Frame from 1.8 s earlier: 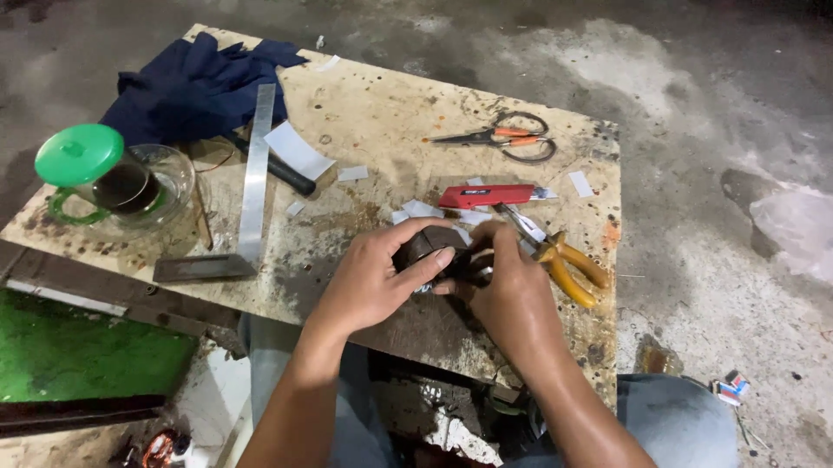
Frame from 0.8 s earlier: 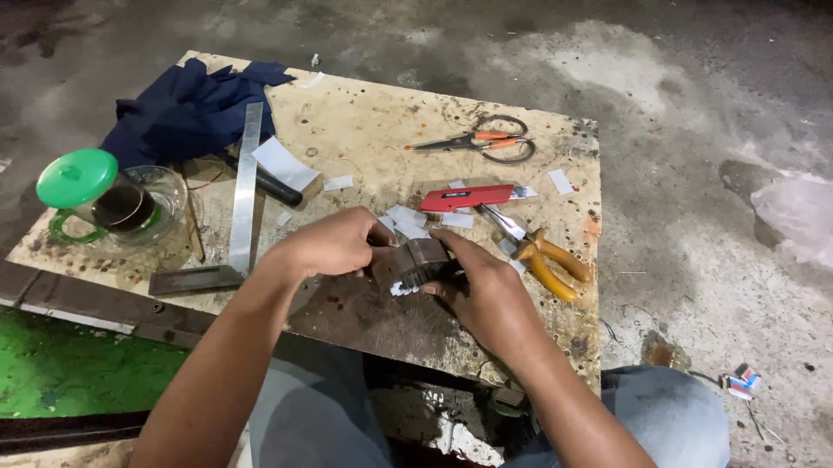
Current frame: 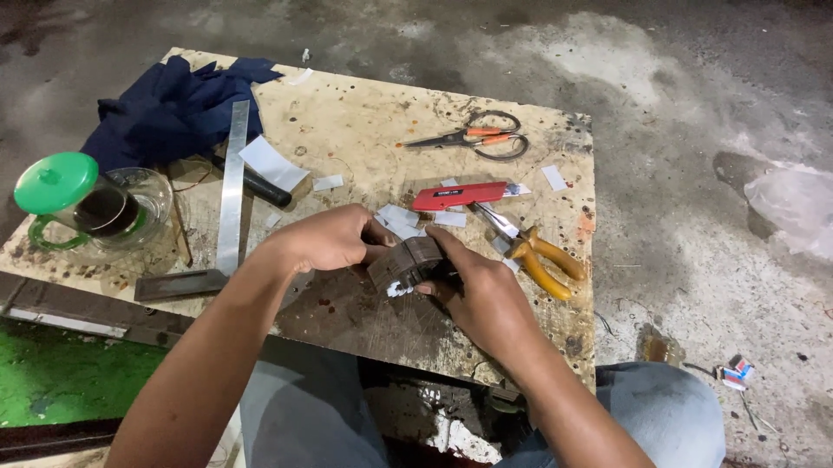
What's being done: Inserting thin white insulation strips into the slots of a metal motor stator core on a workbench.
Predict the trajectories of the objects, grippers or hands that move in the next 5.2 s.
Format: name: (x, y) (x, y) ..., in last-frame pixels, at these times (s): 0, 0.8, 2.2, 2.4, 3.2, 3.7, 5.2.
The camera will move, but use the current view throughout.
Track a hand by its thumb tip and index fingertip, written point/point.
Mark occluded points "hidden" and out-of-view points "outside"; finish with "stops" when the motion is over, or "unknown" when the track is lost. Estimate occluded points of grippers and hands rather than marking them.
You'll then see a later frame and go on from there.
dark metal stator core: (406, 266) (388, 243) stops
yellow-handled needle-nose pliers: (525, 243) (525, 243) (525, 243) (525, 243) (525, 243) (525, 243) (538, 290)
white insulation strip: hidden (469, 281) (508, 259) (499, 257) (498, 267) (506, 273) (479, 262)
left hand: (393, 252)/(397, 257) (395, 261)/(380, 226) (495, 269)/(503, 252) (494, 271)/(498, 256) (492, 281)/(494, 262) (500, 282)/(506, 265) (470, 270)/(477, 253)
right hand: (431, 296)/(427, 232) (490, 307)/(469, 284) (520, 264)/(522, 259) (512, 269)/(513, 263) (502, 279)/(499, 264) (509, 279)/(510, 273) (514, 312)/(500, 283)

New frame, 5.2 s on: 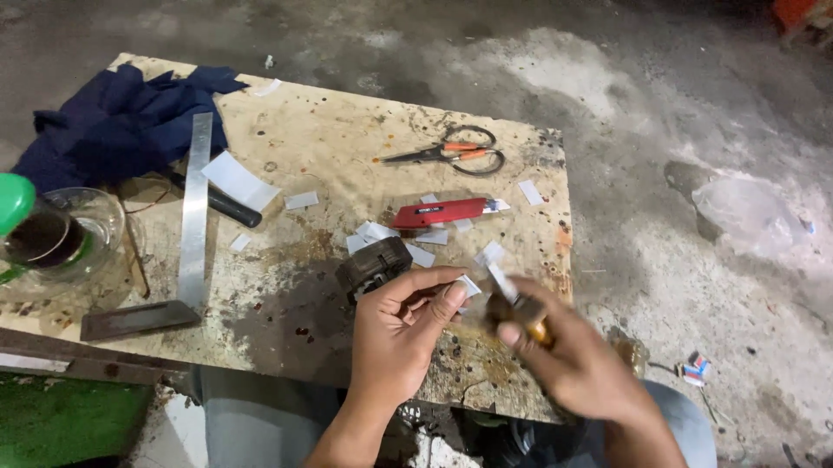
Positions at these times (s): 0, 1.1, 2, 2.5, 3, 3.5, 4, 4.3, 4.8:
yellow-handled needle-nose pliers: (523, 309) (502, 318) (551, 307) (546, 327) (545, 326) (542, 323) (536, 306) (511, 324) (512, 323)
white insulation strip: (467, 286) (450, 277) (489, 299) (486, 310) (491, 308) (486, 304) (466, 285) stops
left hand: (459, 296)/(464, 276) (446, 292)/(448, 268) (483, 301)/(484, 292) (482, 314)/(486, 298) (485, 315)/(490, 297) (481, 303)/(484, 290) (464, 294)/(464, 272) (460, 301)/(457, 278) (459, 303)/(455, 278)
right hand: (504, 336)/(486, 304) (473, 331)/(474, 279) (502, 306)/(494, 307) (489, 320)/(485, 319) (503, 317)/(502, 314) (488, 319)/(493, 320) (496, 312)/(486, 282) (480, 329)/(468, 276) (488, 317)/(487, 281)

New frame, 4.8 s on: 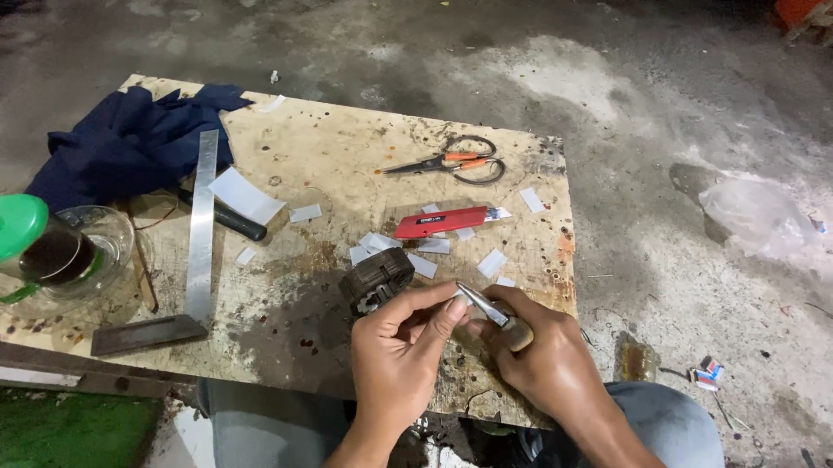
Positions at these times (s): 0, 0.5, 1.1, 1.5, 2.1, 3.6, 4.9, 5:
yellow-handled needle-nose pliers: (514, 331) (525, 262) (516, 256) stops
white insulation strip: (462, 295) (469, 292) (498, 288) (495, 296) (499, 305) (492, 313) (475, 294) (478, 307)
left hand: (459, 313)/(455, 288) (459, 298)/(457, 265) (488, 313)/(494, 296) (489, 313)/(487, 289) (488, 320)/(479, 284) (487, 321)/(492, 305) (484, 307)/(481, 287) (480, 306)/(477, 284)
right hand: (491, 326)/(488, 290) (509, 293)/(531, 248) (503, 313)/(506, 278) (497, 311)/(496, 297) (512, 315)/(505, 286) (497, 316)/(493, 301) (487, 318)/(477, 300) (480, 330)/(472, 300)

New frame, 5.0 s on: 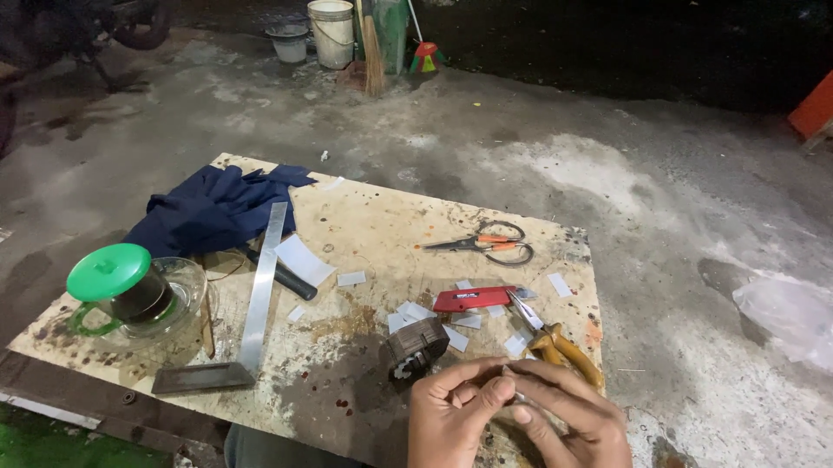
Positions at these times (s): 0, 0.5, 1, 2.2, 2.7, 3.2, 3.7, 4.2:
dark metal stator core: (416, 348) (416, 348) (419, 349) (432, 374) (432, 375) (425, 370) stops
white insulation strip: (512, 383) (512, 391) (483, 378) hidden hidden hidden (443, 396) hidden
left hand: (513, 383)/(510, 362) (511, 396)/(512, 377) (428, 367)/(416, 321) (440, 367)/(436, 341) (443, 373)/(435, 343) (433, 363)/(430, 339) (426, 354)/(427, 334) (423, 355)/(425, 333)
right hand: (513, 407)/(506, 376) (511, 416)/(510, 378) (497, 404)/(495, 384) (466, 414)/(455, 396) (486, 410)/(459, 388) (448, 413)/(445, 399) (456, 422)/(455, 408) (442, 411)/(438, 395)

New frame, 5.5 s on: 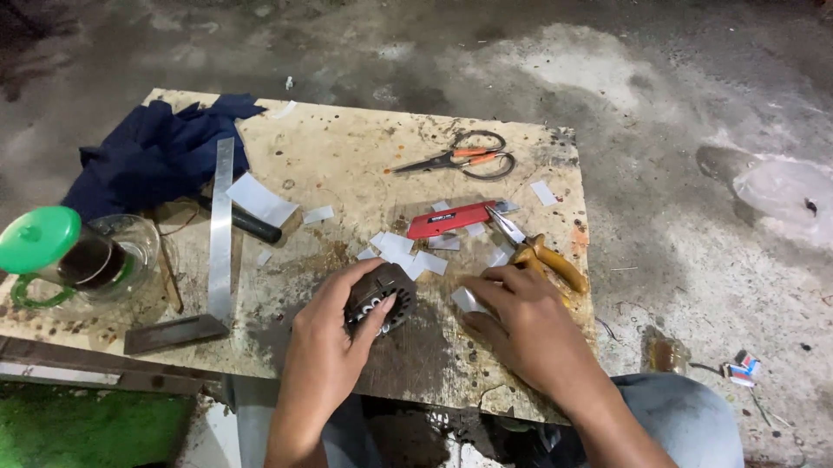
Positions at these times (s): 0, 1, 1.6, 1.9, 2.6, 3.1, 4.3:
white insulation strip: (466, 300) (495, 311) (504, 283) (501, 294) (487, 296) (492, 296) (491, 303)
left hand: (386, 305)/(377, 262) (499, 316)/(485, 279) (498, 298)/(499, 276) (493, 304)/(493, 283) (480, 309)/(483, 292) (485, 312)/(486, 289) (488, 308)/(493, 309)
right hand: (466, 318)/(459, 281) (497, 302)/(493, 288) (515, 293)/(511, 282) (515, 294)/(502, 302) (495, 308)/(489, 294) (498, 306)/(493, 290) (496, 317)/(497, 299)

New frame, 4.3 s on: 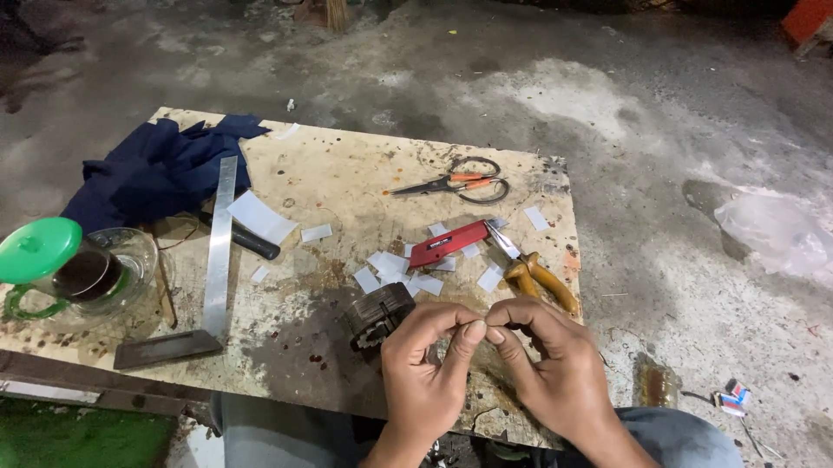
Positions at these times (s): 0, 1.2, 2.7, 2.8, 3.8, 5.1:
yellow-handled needle-nose pliers: (523, 266) (523, 266) (507, 349) (504, 350) (542, 337) (540, 346)
white insulation strip: (484, 321) (478, 321) (456, 311) (454, 310) (489, 325) (481, 334)
left hand: (482, 326)/(486, 327) (471, 321)/(481, 314) (449, 327)/(449, 303) (446, 327)/(446, 301) (475, 328)/(473, 318) (474, 331)/(478, 317)
right hand: (489, 336)/(490, 318) (505, 324)/(502, 310) (470, 363)/(473, 314) (462, 365)/(471, 311) (487, 334)/(486, 330) (485, 336)/(483, 329)

